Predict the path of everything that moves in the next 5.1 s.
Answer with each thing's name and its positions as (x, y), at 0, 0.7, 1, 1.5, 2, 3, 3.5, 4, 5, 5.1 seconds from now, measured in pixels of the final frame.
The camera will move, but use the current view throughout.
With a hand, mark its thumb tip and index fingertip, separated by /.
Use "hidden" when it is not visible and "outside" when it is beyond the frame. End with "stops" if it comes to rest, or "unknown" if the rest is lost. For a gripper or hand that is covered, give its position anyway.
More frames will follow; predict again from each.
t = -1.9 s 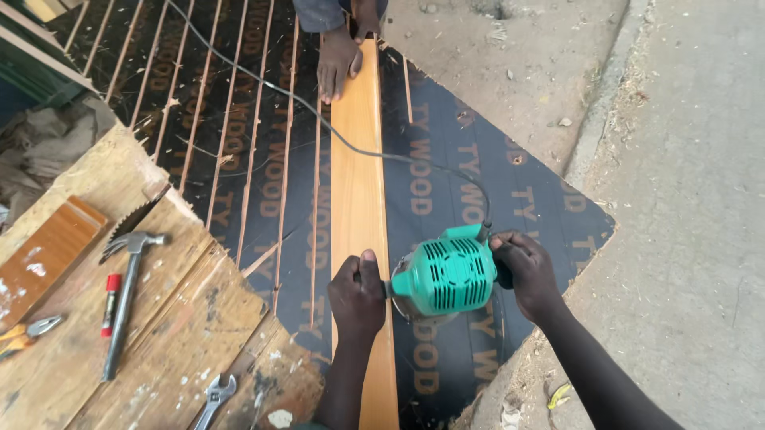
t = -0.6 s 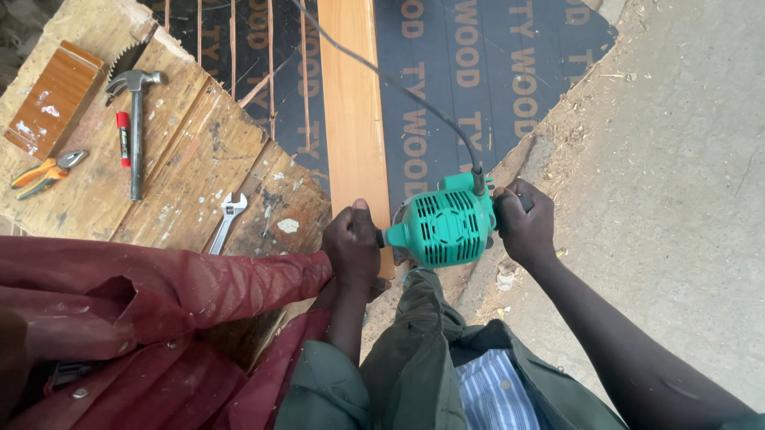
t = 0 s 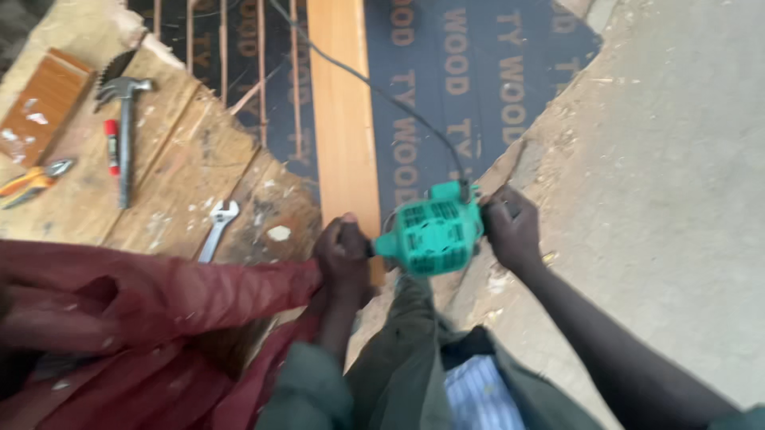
green electric wood router: (433, 236) (428, 240) (432, 227) (434, 188) (428, 138) (413, 48) outside outside (416, 29) (417, 36)
left hand: (346, 217)/(355, 243) (351, 220)/(360, 246) (350, 216)/(361, 236) (342, 180)/(355, 203) (336, 137)/(350, 158) (330, 45)/(343, 70) outside/(339, 12) outside (343, 14)/(347, 28) (344, 22)/(347, 34)
right hand: (491, 199)/(488, 214) (477, 201)/(481, 217) (481, 187)/(485, 204) (484, 153)/(491, 170) (476, 105)/(487, 124) (463, 13)/(461, 28) outside outside (481, 32)/(492, 31) (492, 40)/(501, 35)

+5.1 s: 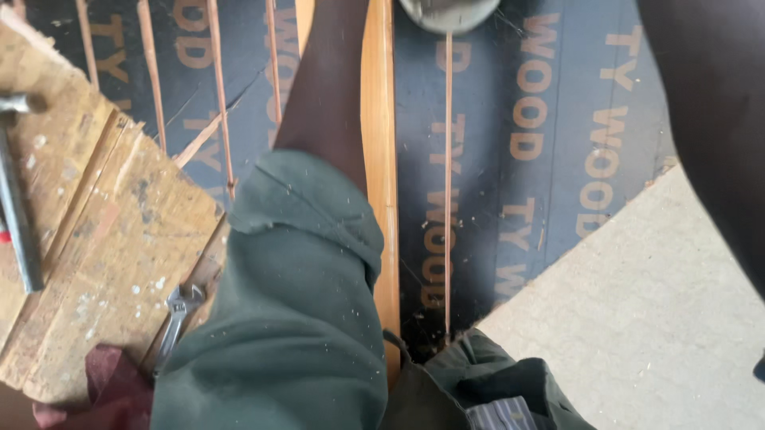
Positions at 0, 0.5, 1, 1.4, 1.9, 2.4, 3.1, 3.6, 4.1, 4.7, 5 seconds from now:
green electric wood router: (449, 12) (462, 115) (494, 291) (484, 349) (477, 358) (476, 375) (465, 367) (464, 349) (474, 272) outside outside
left hand: (335, 9)/(339, 32) (337, 131)/(328, 150) (343, 272)/(343, 305) (342, 326)/(367, 348) (343, 343)/(365, 355) (347, 364)/(357, 386) (348, 362)/(372, 376) (355, 343)/(376, 358) (345, 273)/(368, 286) outside/(336, 21) outside
right hand: (552, 7)/(569, 3) (574, 101)/(585, 81) (584, 247)/(585, 263) (562, 288)/(566, 290) (569, 341)/(562, 325) (578, 335)/(591, 379) (554, 338)/(541, 349) (542, 307)/(537, 317) (559, 224)/(545, 239) outside outside

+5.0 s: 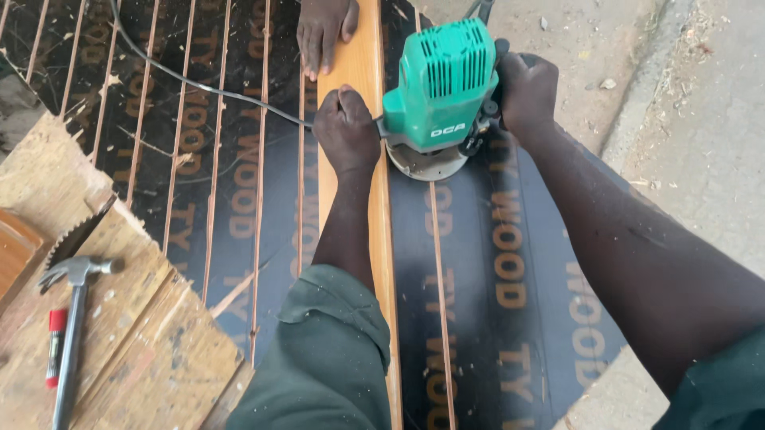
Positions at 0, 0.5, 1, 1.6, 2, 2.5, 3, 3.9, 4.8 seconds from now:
green electric wood router: (442, 93) (446, 105) (498, 268) (550, 429) (546, 421) (546, 419) outside outside outside
left hand: (340, 92)/(353, 113) (346, 106)/(355, 127) (381, 267)/(394, 290) outside outside (425, 423)/outside (432, 429)/outside outside/(439, 429) outside
right hand: (505, 59)/(519, 84) (502, 62)/(522, 93) (562, 204)/(576, 242) (618, 361)/(627, 400) (615, 353)/(618, 385) (619, 365)/(619, 392) (636, 399)/(631, 428) (632, 417)/outside (638, 406)/(635, 429)

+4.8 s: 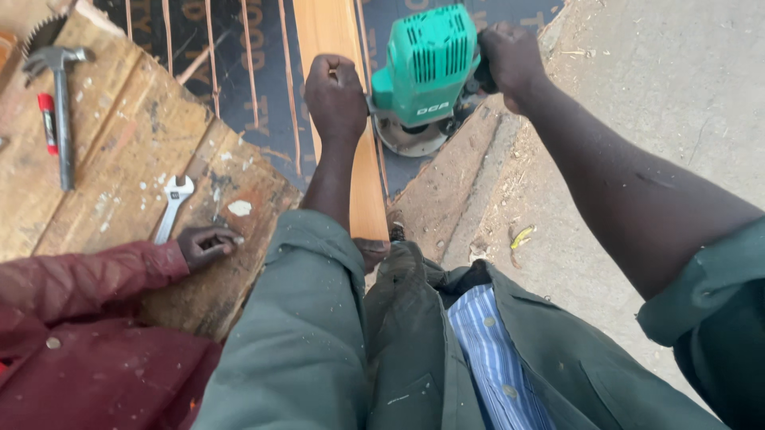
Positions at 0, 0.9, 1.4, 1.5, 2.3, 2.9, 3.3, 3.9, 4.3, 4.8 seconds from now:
green electric wood router: (426, 74) (426, 74) (431, 78) (433, 77) (411, 14) stops
left hand: (339, 65)/(351, 71) (337, 63)/(350, 65) (335, 73)/(352, 91) (336, 75)/(356, 81) (325, 25)/(338, 28) (329, 21)/(339, 25) (333, 19)/(340, 21) (337, 21)/(343, 28) (335, 19)/(346, 30) (330, 14)/(344, 26)
right hand: (480, 40)/(478, 55) (484, 51)/(466, 55) (474, 59)/(471, 67) (479, 60)/(477, 65) (463, 2)/(454, 13) (461, 5)/(456, 14) (459, 3)/(452, 13) (460, 5)/(454, 11) (463, 4)/(457, 11) (465, 1)/(457, 9)

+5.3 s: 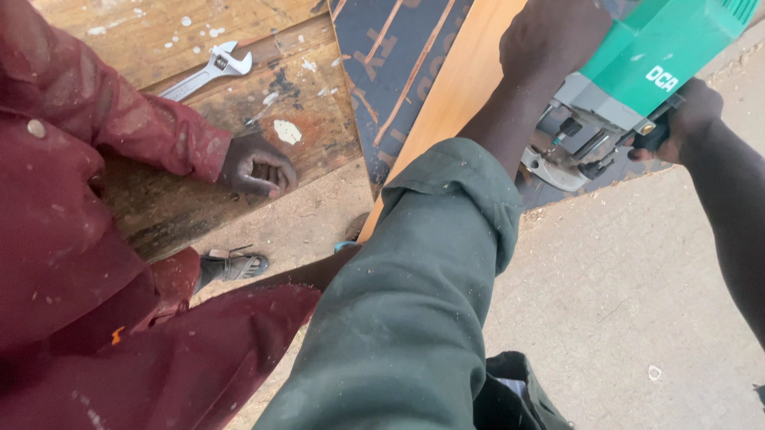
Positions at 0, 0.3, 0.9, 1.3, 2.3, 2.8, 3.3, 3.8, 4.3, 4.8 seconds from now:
green electric wood router: (643, 72) (639, 61) (631, 80) (597, 142) (597, 151) (591, 153) (569, 132) outside outside outside
left hand: (586, 18)/(581, 18) (587, 3)/(584, 9) (585, 12)/(574, 17) (538, 74)/(510, 94) (534, 92)/(515, 113) (536, 97)/(518, 112) (523, 65)/(509, 89) outside outside outside
right hand: (678, 89)/(651, 96) (664, 89)/(653, 89) (677, 97)/(658, 105) (644, 160)/(642, 166) (638, 156)/(616, 154) (624, 158)/(612, 156) (622, 136)/(605, 148) (688, 0)/(663, 23) outside outside

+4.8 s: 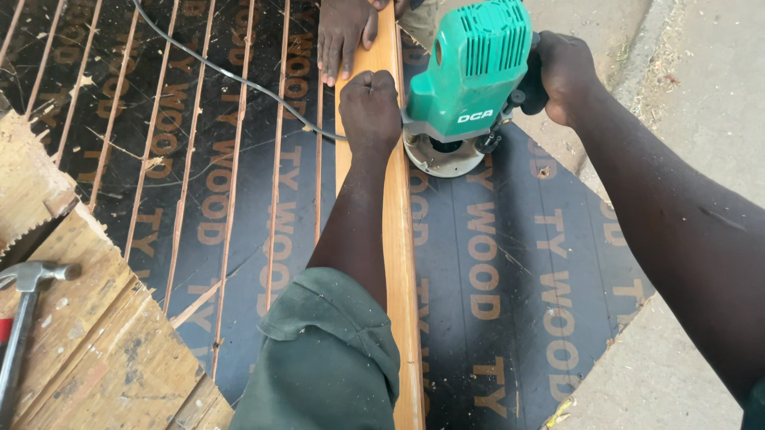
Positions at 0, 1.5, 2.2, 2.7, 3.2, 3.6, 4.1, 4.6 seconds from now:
green electric wood router: (467, 79) (463, 98) (458, 49) (455, 17) outside (452, 4) (472, 144) (509, 372)
left hand: (380, 82)/(371, 104) (378, 75)/(383, 101) (369, 31)/(373, 50) (371, 16)/(382, 23) outside outside/(386, 7) (378, 135)/(396, 161) (387, 355)/(407, 392)
right hand: (534, 47)/(534, 62) (526, 58)/(521, 82) (517, 18)/(510, 45) outside/(509, 18) outside outside/(510, 4) (544, 106)/(532, 123) (583, 304)/(574, 333)

